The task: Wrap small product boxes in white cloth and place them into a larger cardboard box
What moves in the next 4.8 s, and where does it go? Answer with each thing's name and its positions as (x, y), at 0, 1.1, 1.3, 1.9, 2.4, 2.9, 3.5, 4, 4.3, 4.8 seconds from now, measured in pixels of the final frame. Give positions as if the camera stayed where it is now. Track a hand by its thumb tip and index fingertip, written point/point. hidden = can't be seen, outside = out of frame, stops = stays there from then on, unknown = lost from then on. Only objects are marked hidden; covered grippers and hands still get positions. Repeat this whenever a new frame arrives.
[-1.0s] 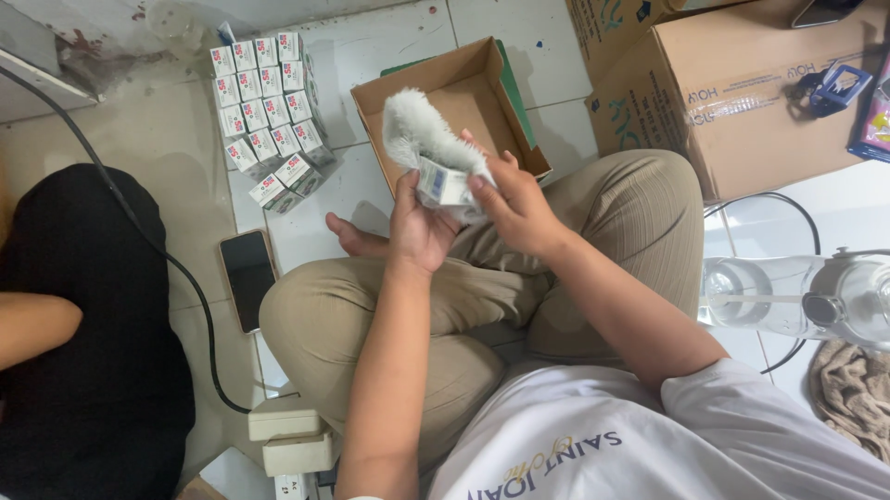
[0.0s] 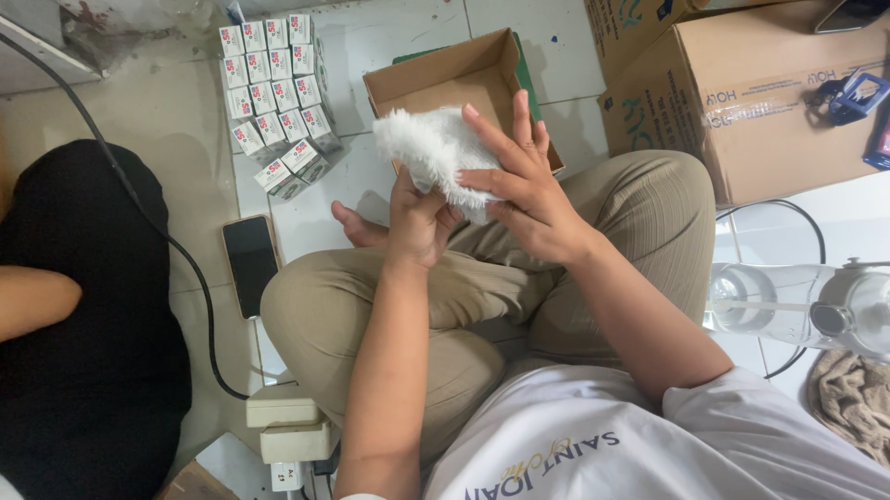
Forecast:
white fluffy cloth: (434, 153) (469, 159) (470, 173) (463, 157) (466, 168) (464, 173) (468, 180) (470, 185) (469, 186) (462, 172)
small white and green product box: hidden (484, 199) (490, 208) (476, 182) (484, 191) (482, 200) (485, 206) (491, 215) (490, 214) (482, 210)
left hand: (443, 181)/(432, 152) (463, 174)/(460, 207) (471, 179)/(468, 212) (436, 166)/(451, 171) (456, 194)/(450, 167) (448, 190)/(441, 176) (445, 191)/(448, 191) (449, 189)/(454, 196) (446, 194)/(449, 198) (455, 186)/(442, 194)
right hand: (490, 206)/(456, 189) (478, 162)/(470, 173) (468, 171)/(470, 184) (476, 131)/(481, 178) (472, 146)/(470, 189) (475, 151)/(474, 192) (468, 163)/(476, 202) (471, 171)/(476, 208) (470, 174)/(473, 209) (462, 168)/(460, 199)

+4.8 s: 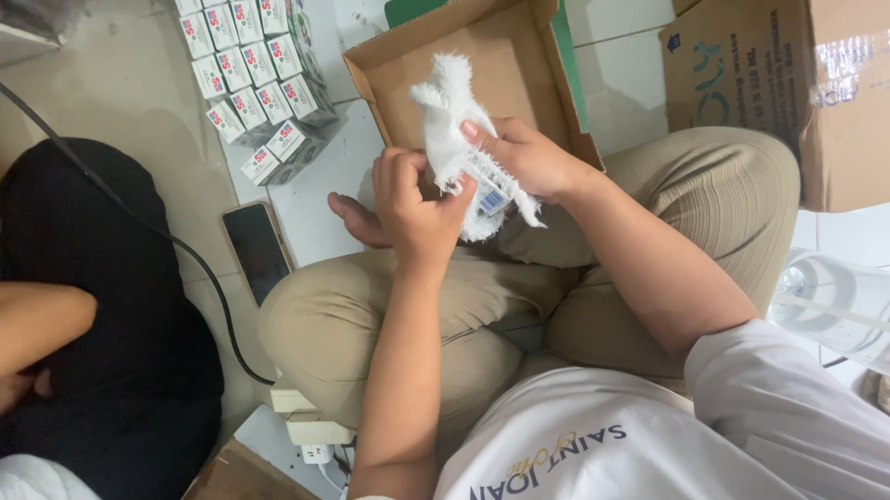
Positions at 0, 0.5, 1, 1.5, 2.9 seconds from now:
white fluffy cloth: (460, 139) (451, 137) (457, 134) (467, 140) (495, 188)
small white and green product box: (487, 187) (475, 193) (475, 186) (487, 177) (492, 214)
left hand: (452, 161)/(435, 176) (447, 168)/(423, 183) (451, 160)/(436, 166) (449, 159)/(437, 160) (479, 218)/(467, 241)
right hand: (461, 131)/(460, 168) (450, 139)/(459, 173) (456, 127)/(462, 163) (475, 121)/(476, 163) (484, 185)/(489, 187)

